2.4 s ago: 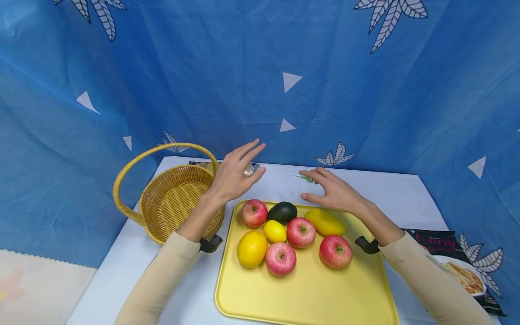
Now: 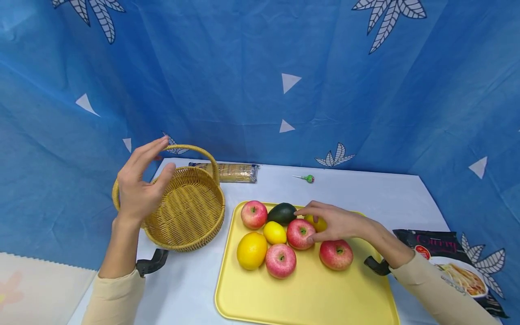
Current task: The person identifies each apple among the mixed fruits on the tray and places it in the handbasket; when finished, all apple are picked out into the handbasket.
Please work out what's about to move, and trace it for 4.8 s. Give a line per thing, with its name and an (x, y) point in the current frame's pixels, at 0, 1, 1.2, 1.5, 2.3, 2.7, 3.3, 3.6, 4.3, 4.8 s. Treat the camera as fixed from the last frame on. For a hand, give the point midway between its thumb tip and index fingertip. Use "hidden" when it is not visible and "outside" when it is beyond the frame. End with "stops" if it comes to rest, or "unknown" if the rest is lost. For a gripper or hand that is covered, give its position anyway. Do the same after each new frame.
left hand: (167, 152) (135, 155) (131, 157) (128, 160) (124, 170) stops
right hand: (302, 230) (300, 235) (300, 235) (300, 235) (298, 238) (297, 239) stops

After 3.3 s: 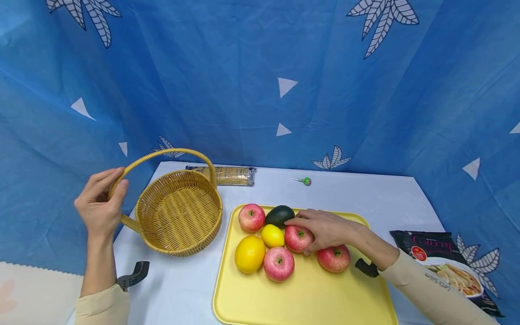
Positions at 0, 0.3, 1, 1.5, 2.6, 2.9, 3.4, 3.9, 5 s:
red apple: (298, 237) (298, 238) (299, 238) (299, 239) (298, 237) (296, 233) (291, 229) (283, 224) (258, 220)
right hand: (294, 241) (294, 242) (295, 243) (293, 245) (292, 241) (291, 238) (285, 232) (276, 230) (250, 225)

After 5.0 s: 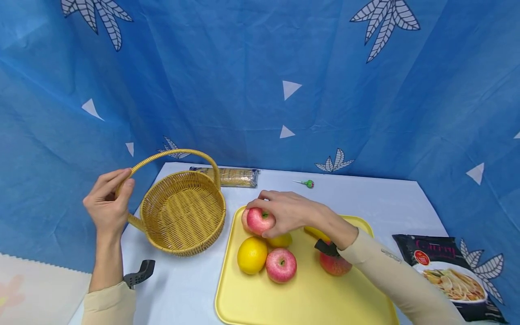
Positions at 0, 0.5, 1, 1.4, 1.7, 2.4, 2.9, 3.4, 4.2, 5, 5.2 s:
red apple: (261, 219) (251, 220) (244, 216) (237, 213) (234, 211) (225, 209) (218, 206) (210, 207) (199, 205) (195, 209) (194, 211)
right hand: (253, 225) (243, 225) (236, 222) (228, 219) (225, 217) (216, 213) (209, 210) (202, 211) (191, 209) (187, 214) (186, 216)

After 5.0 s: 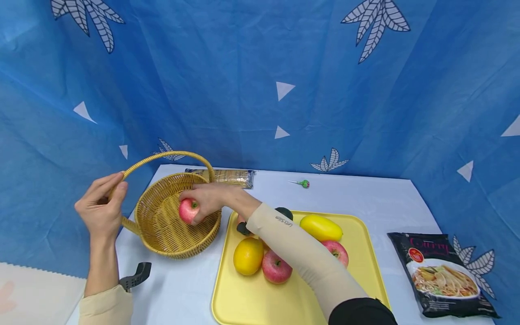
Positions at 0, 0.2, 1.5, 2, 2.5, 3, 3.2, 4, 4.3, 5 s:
right hand: (182, 216) (181, 218) (183, 225) (183, 220) (183, 220) (183, 218) (183, 217) (192, 211) (200, 212) (234, 222)

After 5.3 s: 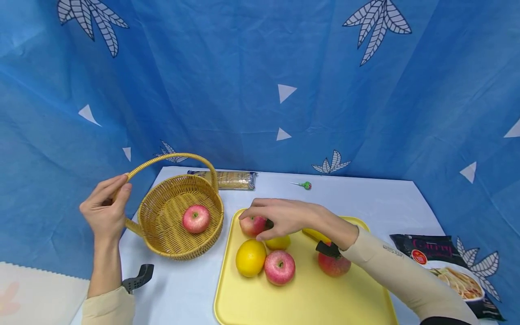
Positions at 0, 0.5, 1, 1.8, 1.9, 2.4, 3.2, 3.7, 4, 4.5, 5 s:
right hand: (247, 232) (265, 240) (274, 254) (275, 270) (274, 271) (274, 274) (274, 280) (274, 281) (275, 282) (275, 280) (273, 277)

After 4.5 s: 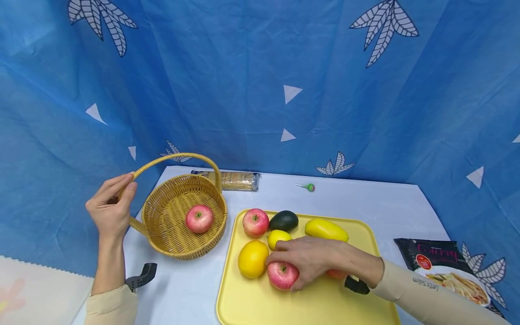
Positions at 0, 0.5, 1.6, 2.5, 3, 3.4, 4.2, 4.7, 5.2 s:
red apple: (283, 274) (282, 270) (277, 254) (271, 247) (265, 244) (259, 243) (245, 241) (238, 239) (231, 236)
right hand: (278, 281) (276, 278) (270, 261) (263, 254) (257, 251) (251, 251) (238, 248) (230, 246) (224, 245)

